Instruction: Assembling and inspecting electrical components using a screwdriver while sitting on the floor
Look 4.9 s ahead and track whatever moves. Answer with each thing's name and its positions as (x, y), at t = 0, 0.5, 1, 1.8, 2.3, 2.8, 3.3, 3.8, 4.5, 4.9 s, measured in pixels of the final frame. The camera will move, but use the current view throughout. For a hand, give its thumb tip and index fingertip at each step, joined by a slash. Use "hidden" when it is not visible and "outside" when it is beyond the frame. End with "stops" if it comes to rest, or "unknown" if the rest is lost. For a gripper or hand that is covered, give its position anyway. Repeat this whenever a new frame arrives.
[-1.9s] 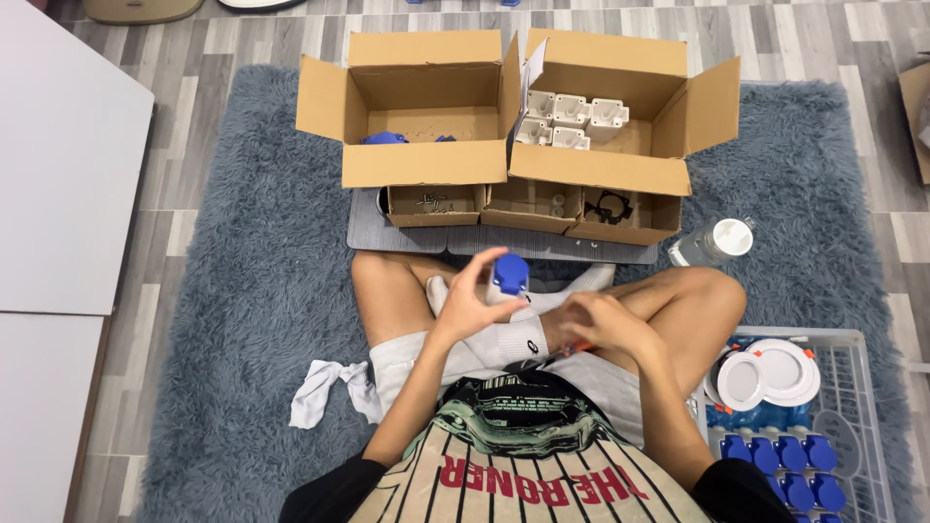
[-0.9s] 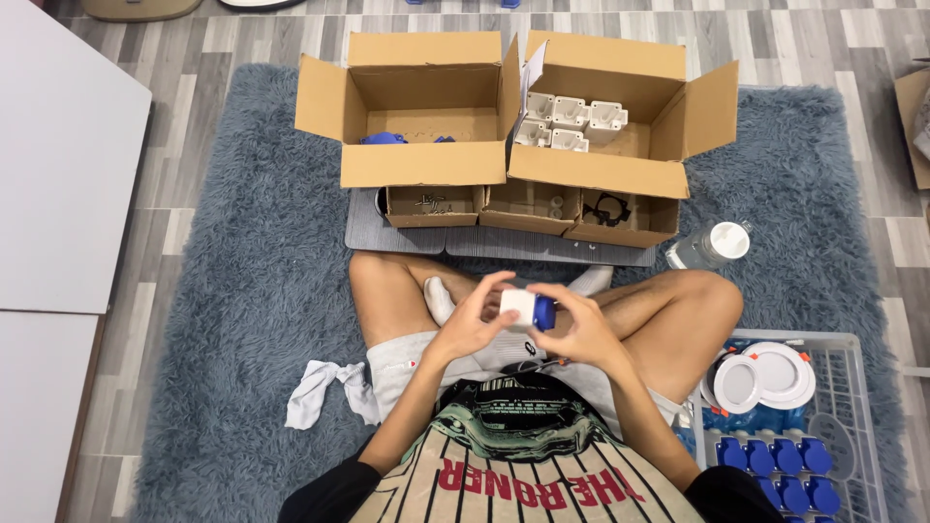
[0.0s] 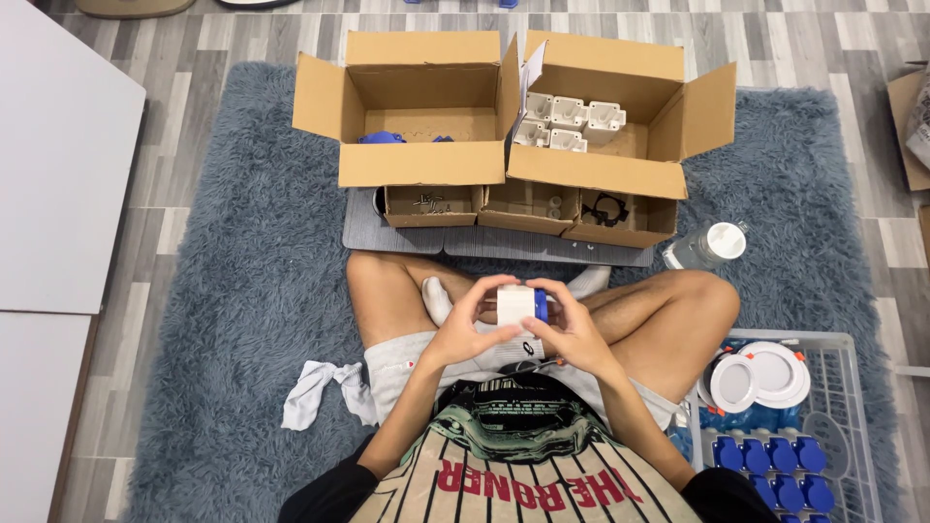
assembled white socket with blue cap: (520, 305) (520, 310) (525, 308) (528, 306) (531, 309) (535, 314) (611, 372) (758, 444) (728, 472) (726, 465)
left hand: (523, 337)/(515, 280) (505, 316)/(511, 283) (519, 338)/(509, 283) (525, 334)/(518, 295) (525, 342)/(519, 287) (525, 336)/(516, 286) (530, 388)/(542, 350) (517, 453)/(540, 457) (540, 436)/(538, 436) (525, 425)/(534, 423)
right hand: (525, 324)/(528, 285) (520, 335)/(527, 291) (522, 326)/(528, 284) (548, 303)/(537, 278) (532, 328)/(540, 284) (533, 339)/(543, 300) (622, 385)/(614, 348) (755, 462)/(764, 430) (708, 480)/(715, 455) (722, 478)/(715, 449)

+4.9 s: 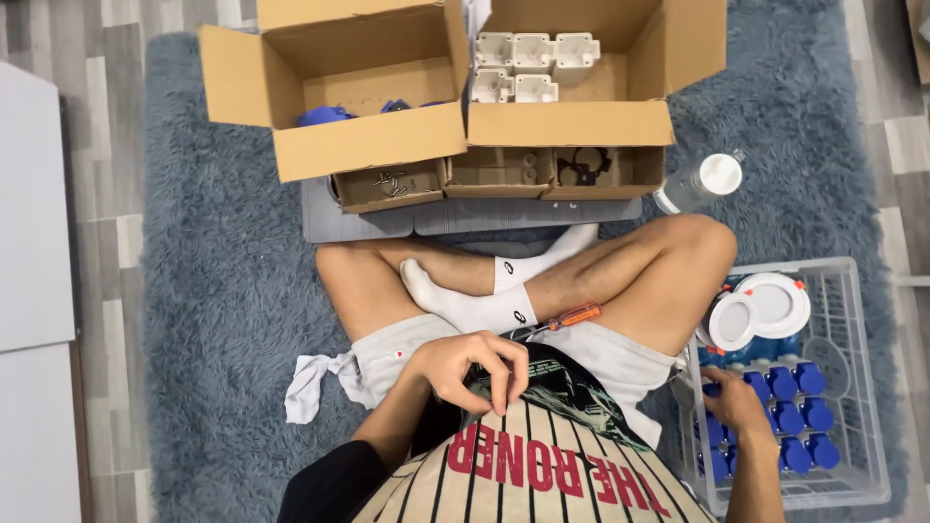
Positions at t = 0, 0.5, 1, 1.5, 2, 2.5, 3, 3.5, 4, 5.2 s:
blue socket cover with black insert: (325, 116) (325, 116) (325, 116) (325, 116) (325, 116) (321, 92) (330, 84) (424, 212) (459, 222) (482, 216)
left hand: (492, 410)/(499, 411) (485, 425)/(493, 427) (477, 464)/(484, 463) (480, 436)/(485, 440) (436, 258)/(433, 255) (445, 247)/(443, 241) (442, 250)/(439, 244) (375, 220)/(416, 198) (465, 246)/(457, 201) (484, 237)/(481, 202)
right hand: (708, 400)/(702, 373) (702, 398)/(697, 378) (705, 375)/(704, 355) (684, 302)/(700, 306) (374, 146)/(367, 118) (322, 104)/(318, 93) (330, 86)/(318, 65) (423, 222)/(406, 194) (502, 212)/(492, 183) (605, 172)/(615, 152)

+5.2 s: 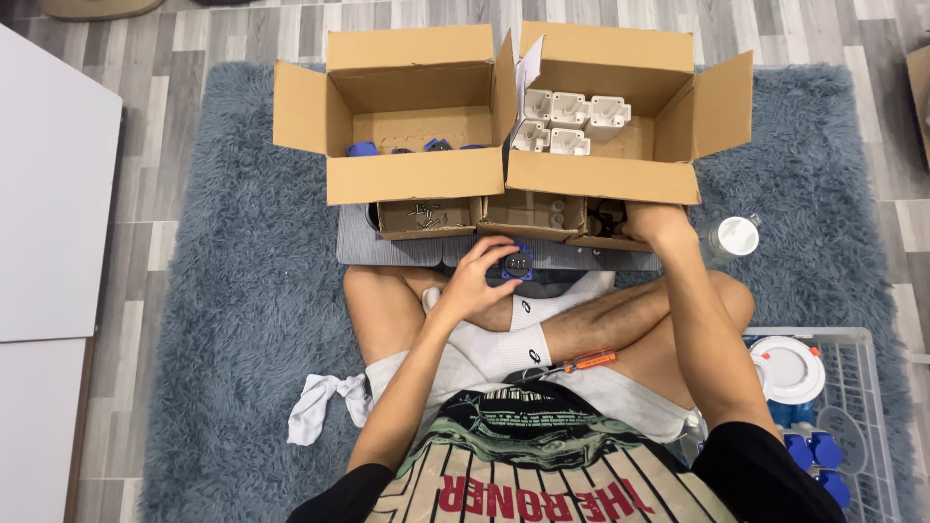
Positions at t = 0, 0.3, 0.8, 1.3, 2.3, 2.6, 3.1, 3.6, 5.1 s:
black ring gasket: (610, 216) (612, 221) (609, 218) (611, 215) (542, 281) (532, 266) (521, 267) stops
left hand: (517, 283)/(518, 250) (517, 284)/(518, 249) (518, 282)/(517, 248) (517, 282)/(517, 248) (524, 288)/(529, 289) (516, 278)/(520, 280) (506, 270)/(513, 271) (509, 275)/(514, 277) (521, 284)/(505, 250)
right hand: (629, 232)/(638, 215) (625, 229)/(633, 209) (625, 238)/(626, 215) (634, 217)/(638, 203) (552, 263)/(548, 255) (545, 260)/(545, 246) (532, 276)/(532, 273) stops

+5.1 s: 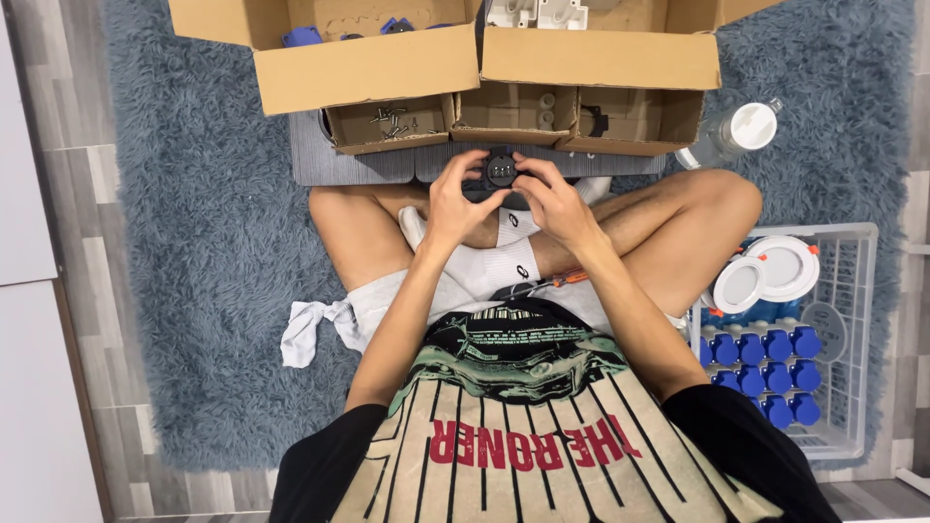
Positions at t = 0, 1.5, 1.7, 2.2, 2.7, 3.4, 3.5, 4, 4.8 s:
blue socket cover with black insert: (498, 170) (454, 184) (452, 185) (464, 187) (508, 223) (510, 226) (506, 223) (471, 204) (481, 207)
black ring gasket: (498, 173) (454, 185) (452, 186) (464, 188) hidden hidden hidden hidden hidden
white socket housing: hidden outside (614, 114) (519, 212) (533, 222) (522, 223) (512, 207) (479, 190) (484, 185)
left hand: (506, 192)/(486, 153) (479, 210)/(449, 155) (478, 212)/(454, 150) (461, 200)/(455, 149) (517, 247)/(519, 214) (521, 255)/(509, 192) (514, 231)/(499, 168) (495, 205)/(484, 164) (499, 210)/(476, 163)
right hand: (517, 183)/(515, 181) outside (624, 119)/(631, 115) (517, 238)/(526, 164) (516, 233)/(519, 183) (511, 237)/(516, 194) (505, 240)/(511, 196) (502, 131)/(513, 75) (467, 50)/(483, 58)

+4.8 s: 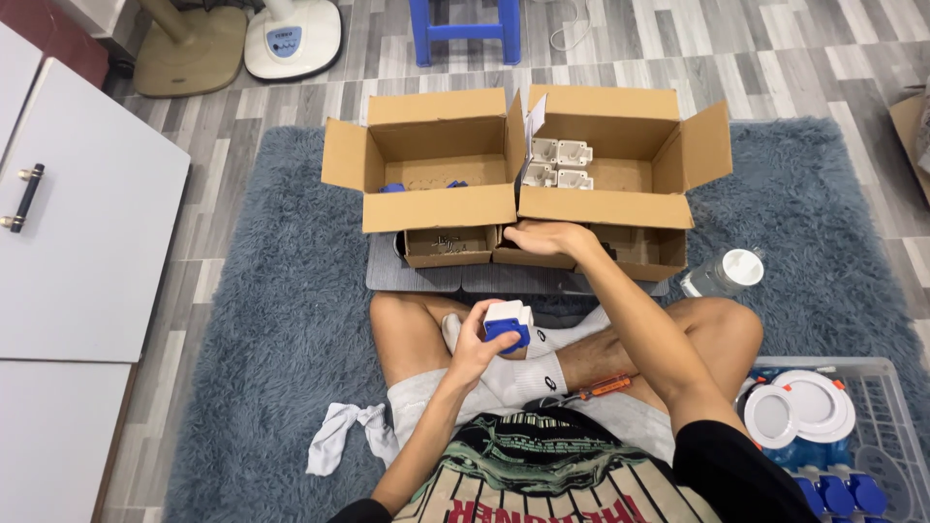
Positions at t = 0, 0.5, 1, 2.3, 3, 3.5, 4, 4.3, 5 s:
blue socket cover with black insert: (506, 334) (504, 335) (503, 333) (491, 317) (519, 319) (535, 344) (506, 312) (502, 296) (512, 285)
white socket housing: (509, 315) (511, 319) (510, 316) (497, 301) (515, 299) (532, 322) (512, 302) (505, 298) (509, 292)
small grey cable plug: hidden hidden hidden (521, 312) (539, 306) (535, 308) (530, 310) (523, 288) hidden
left hand: (521, 336)/(504, 302) (517, 329)/(508, 305) (516, 325)/(508, 304) (505, 307)/(497, 286) (542, 329)/(510, 285) (552, 353)/(531, 302) (522, 305)/(512, 287) (528, 314)/(504, 278) (530, 298)/(505, 271)
right hand: (500, 224)/(512, 235) (509, 208)/(532, 208) (525, 234)/(542, 227) (524, 318)/(523, 307) (539, 299)/(535, 305) (547, 299)/(528, 314) (540, 348)/(546, 359) (571, 402)/(581, 392) (592, 401)/(581, 391)

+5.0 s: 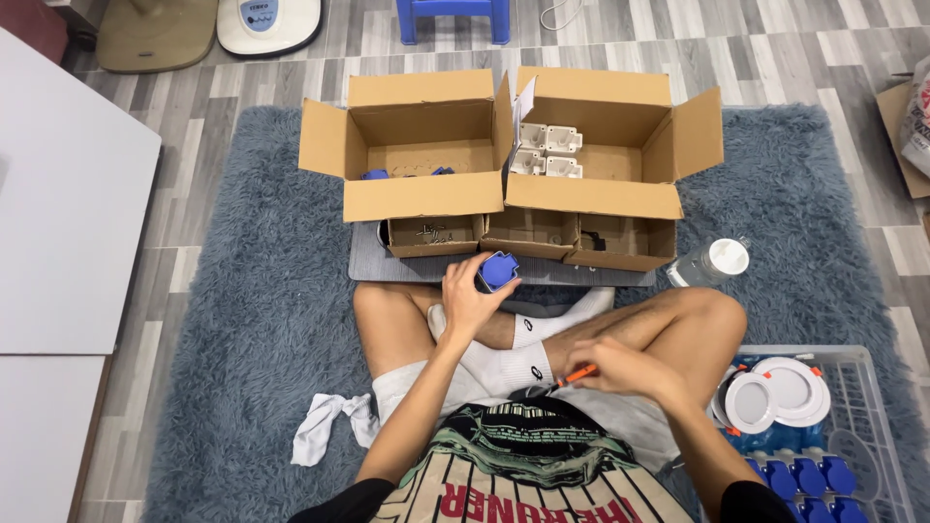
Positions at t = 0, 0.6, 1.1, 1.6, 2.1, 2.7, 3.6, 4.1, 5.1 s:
orange-handled screwdriver: (567, 379) (521, 232) (479, 225) (516, 210) (542, 210) (551, 211) (560, 215) (560, 218) (546, 206)
small metal screw: hidden hidden hidden hidden (443, 222) (449, 217) (449, 229) (451, 234) (511, 258)
left hand: (516, 284)/(492, 256) (519, 282)/(491, 257) (522, 286)/(487, 255) (461, 248)/(434, 228) (447, 228)/(447, 211) (450, 224)/(447, 221) (449, 234)/(440, 232) (450, 237)/(441, 238) (507, 294)/(500, 258)
right hand: (577, 386)/(566, 376) (544, 235)/(571, 201) (486, 224)/(497, 196) (545, 201)/(568, 173) (579, 193)/(608, 168) (589, 194)/(619, 170) (605, 200)/(634, 177) (608, 208)/(642, 179) (576, 215)/(598, 169)

